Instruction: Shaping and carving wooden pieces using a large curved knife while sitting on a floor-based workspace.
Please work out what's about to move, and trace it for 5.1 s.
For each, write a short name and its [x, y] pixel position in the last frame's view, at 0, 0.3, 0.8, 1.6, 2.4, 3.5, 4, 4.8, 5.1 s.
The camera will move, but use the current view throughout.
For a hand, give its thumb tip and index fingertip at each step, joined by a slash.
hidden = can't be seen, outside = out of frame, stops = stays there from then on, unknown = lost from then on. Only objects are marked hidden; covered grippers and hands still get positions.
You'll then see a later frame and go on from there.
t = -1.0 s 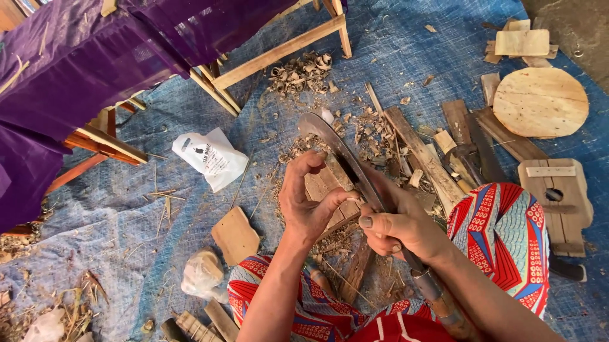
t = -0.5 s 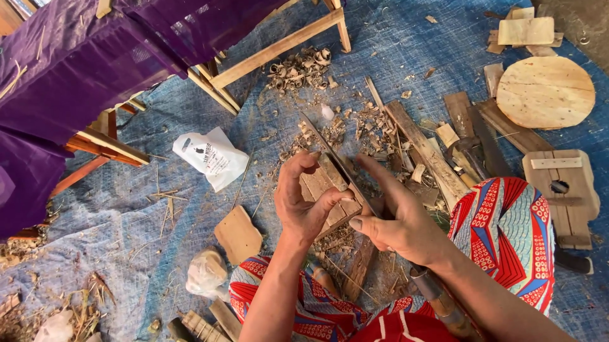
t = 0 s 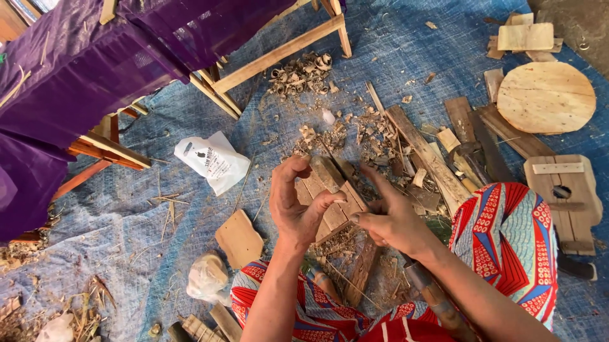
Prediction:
large curved knife: [368, 208] [370, 207] [363, 209] [364, 192] [404, 203] [390, 222] [385, 226] [380, 230] [378, 229]
small wooden block: [326, 175] [320, 175] [317, 169] [321, 170] [318, 147] [361, 190] [367, 191] [364, 197] [366, 197]
left hand: [345, 197]/[306, 162] [342, 199]/[299, 160] [323, 196]/[287, 159] [342, 195]/[293, 165] [327, 162]/[311, 145] [380, 186]/[345, 163] [372, 182]/[353, 164] [382, 189]/[351, 172] [387, 194]/[352, 170]
right hand: [357, 224]/[360, 170] [356, 230]/[352, 161] [346, 224]/[337, 204] [351, 208]/[348, 205] [408, 212]/[382, 195] [385, 275]/[369, 190] [385, 279]/[366, 198] [382, 284]/[362, 208] [382, 286]/[362, 207]

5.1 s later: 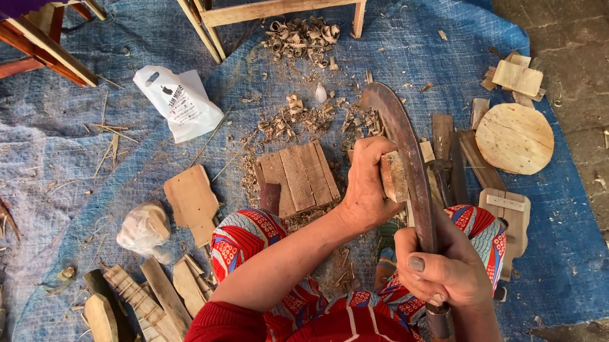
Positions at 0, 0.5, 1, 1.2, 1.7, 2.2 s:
large curved knife: [421, 207] [405, 206] [403, 203] [401, 203] [396, 195] [392, 198]
small wooden block: [394, 176] [379, 171] [374, 168] [374, 177] [366, 169] [363, 165]
left hand: [410, 178]/[395, 145] [395, 170]/[378, 143] [390, 171]/[374, 138] [391, 176]/[375, 142] [381, 168]/[369, 141] [376, 158]/[368, 139]
right hand: [414, 262]/[403, 182] [400, 255]/[385, 183] [396, 254]/[377, 181] [397, 258]/[377, 180] [394, 249]/[376, 168] [388, 240]/[373, 162]

